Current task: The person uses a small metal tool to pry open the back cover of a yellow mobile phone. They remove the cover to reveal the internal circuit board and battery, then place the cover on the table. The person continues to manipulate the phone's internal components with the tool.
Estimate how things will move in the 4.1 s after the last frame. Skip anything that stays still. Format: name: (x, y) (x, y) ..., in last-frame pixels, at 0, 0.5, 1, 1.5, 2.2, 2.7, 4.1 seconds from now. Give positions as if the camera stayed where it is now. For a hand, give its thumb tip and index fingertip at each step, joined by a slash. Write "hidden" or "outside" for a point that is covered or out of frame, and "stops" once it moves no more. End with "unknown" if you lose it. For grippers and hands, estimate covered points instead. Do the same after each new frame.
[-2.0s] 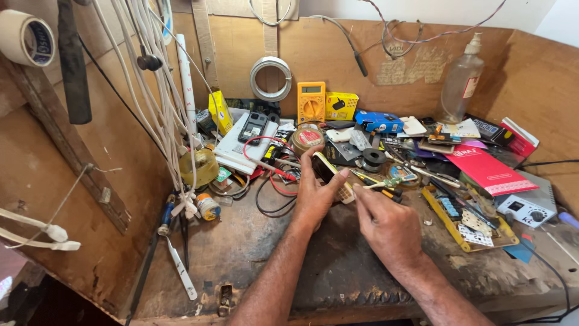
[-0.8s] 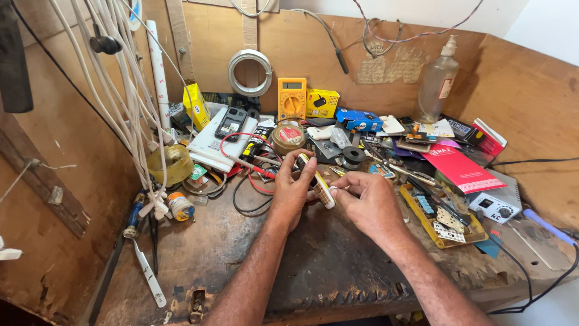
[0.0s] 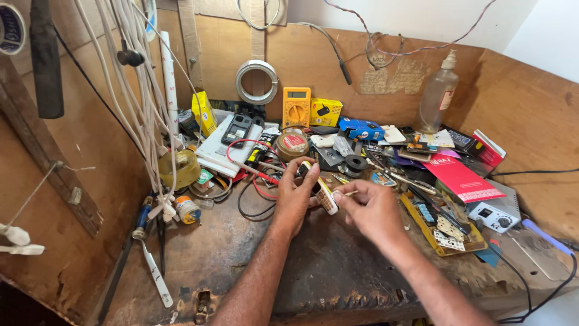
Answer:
small metal pry tool: (340, 195) hidden hidden hidden hidden hidden (353, 196)
left hand: (314, 167)/(313, 164) (316, 168)/(314, 163) (315, 169)/(314, 165) (322, 180)/(313, 160) (328, 181)/(315, 161) (329, 177)/(315, 154) (314, 175)/(313, 166)
right hand: (332, 195)/(332, 194) (333, 190)/(336, 189) (328, 191)/(331, 189) (332, 187)/(335, 185) (332, 196)/(336, 190) (340, 202)/(341, 198) (351, 198)/(351, 199)

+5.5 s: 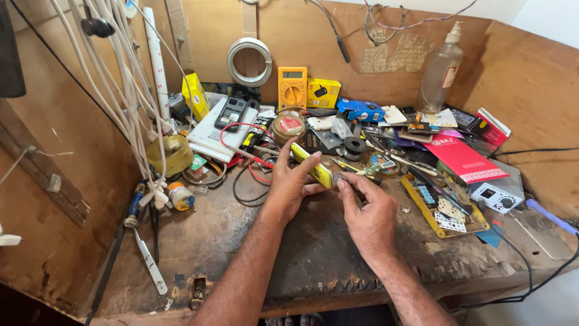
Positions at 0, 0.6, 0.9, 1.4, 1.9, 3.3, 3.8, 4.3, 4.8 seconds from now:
yellow keypad mobile phone: (312, 166) (316, 166) (314, 167) (316, 167) (317, 165) (321, 176) (321, 177) (318, 175) (317, 174)
small metal pry tool: (338, 180) (337, 180) (337, 180) (336, 179) (344, 190) (341, 181) (345, 183) (343, 182) (322, 157)
left hand: (318, 157)/(300, 139) (325, 160)/(310, 137) (323, 158)/(307, 136) (325, 160)/(309, 134) (330, 169)/(307, 133) (330, 176)/(309, 145) stops
right hand: (343, 183)/(342, 175) (339, 187)/(338, 177) (333, 178)/(332, 171) (333, 178)/(334, 176) (336, 178)/(335, 181) (342, 188)/(337, 184) (342, 188)/(338, 185) (342, 189)/(339, 185) (323, 157)/(327, 151)

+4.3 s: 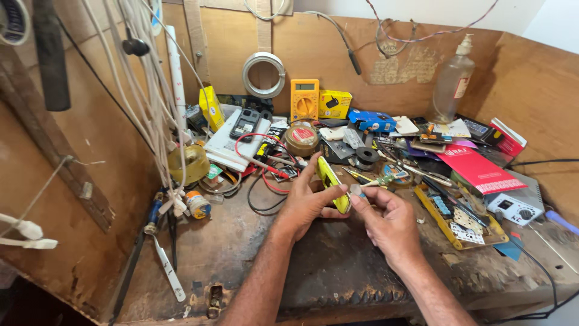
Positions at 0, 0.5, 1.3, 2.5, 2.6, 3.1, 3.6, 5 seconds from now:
small metal pry tool: (357, 192) (337, 167) hidden hidden hidden hidden hidden (348, 167)
right hand: (357, 199)/(353, 195) (338, 168)/(341, 161) (335, 169)/(336, 167) (332, 171)/(334, 167) (333, 168)/(334, 163) (333, 163)/(333, 161) (329, 171)/(334, 171) (348, 168)/(350, 170)

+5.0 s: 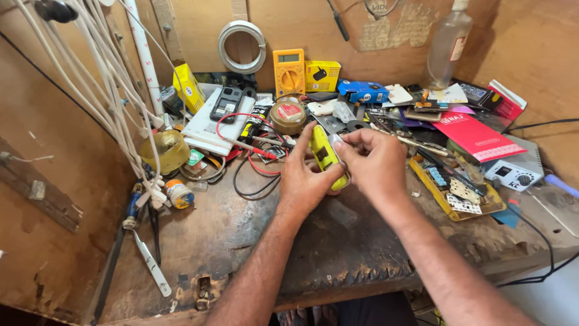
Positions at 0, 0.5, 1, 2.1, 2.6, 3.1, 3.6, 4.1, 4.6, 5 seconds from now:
yellow keypad mobile phone: (328, 158) (312, 152) (307, 156) (307, 163) (304, 159) (307, 156) (307, 157) (304, 155) (307, 154) (310, 156)
small metal pry tool: (337, 142) (333, 165) (327, 156) (335, 153) (345, 168) (344, 168) (344, 169) (346, 163) (318, 140) (309, 134)
left hand: (340, 166)/(313, 124) (327, 171)/(308, 118) (323, 176)/(288, 126) (319, 170)/(295, 134) (306, 156)/(305, 139) (313, 154)/(290, 130) (315, 151)/(290, 130) (317, 156)/(285, 129) (322, 158)/(291, 119) (323, 159)/(293, 120)
right hand: (338, 143)/(340, 144) (331, 151)/(328, 154) (329, 154)/(329, 161) (333, 149)/(335, 154) (315, 171)/(317, 156) (323, 163)/(318, 153) (324, 157)/(334, 169) (329, 160)/(327, 157) (325, 137)/(318, 138) (312, 137)/(314, 127)

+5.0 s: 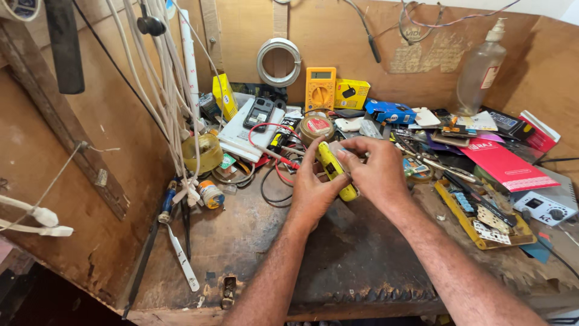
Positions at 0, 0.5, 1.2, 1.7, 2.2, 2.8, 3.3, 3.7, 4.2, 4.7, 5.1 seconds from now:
small metal pry tool: (337, 149) (345, 151) (344, 153) hidden hidden (340, 152) (339, 153) (339, 153) (354, 153) (369, 153) (372, 191)
left hand: (349, 174)/(323, 135) (351, 175)/(327, 134) (353, 176)/(334, 139) (354, 175)/(332, 141) (354, 176)/(329, 143) (353, 178)/(326, 141) (352, 177)/(331, 144) (351, 179)/(327, 141) (354, 177)/(329, 143) (347, 173)/(329, 145) (347, 172)/(331, 149)
right hand: (340, 153)/(343, 143) (347, 154)/(349, 147) (348, 155)/(349, 148) (344, 159)/(344, 151) (343, 155)/(345, 148) (343, 154)/(343, 150) (342, 158)/(343, 153) (343, 156)/(344, 152) (340, 160)/(343, 158) (368, 161)/(371, 157) (351, 193)/(353, 185)

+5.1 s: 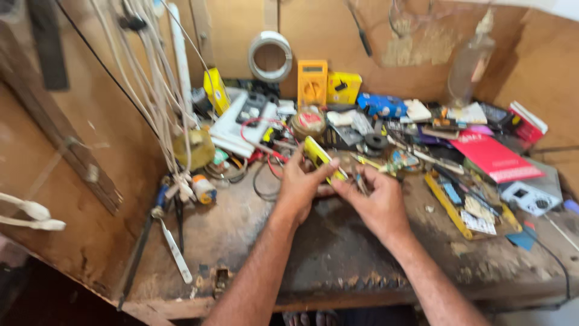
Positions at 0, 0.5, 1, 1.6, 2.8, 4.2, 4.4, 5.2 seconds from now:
left hand: (335, 164)/(320, 142) (335, 158)/(318, 139) (336, 162)/(314, 137) (319, 155)/(314, 146) (323, 160)/(331, 141) (329, 167)/(331, 144) (329, 163)/(325, 141) (330, 170)/(329, 145)
right hand: (339, 185)/(342, 177) (348, 175)/(349, 177) (349, 174)/(355, 174) (333, 193)/(342, 168) (334, 192)/(348, 167) (346, 180)/(351, 168) (343, 179)/(347, 168) (336, 180)/(343, 161)

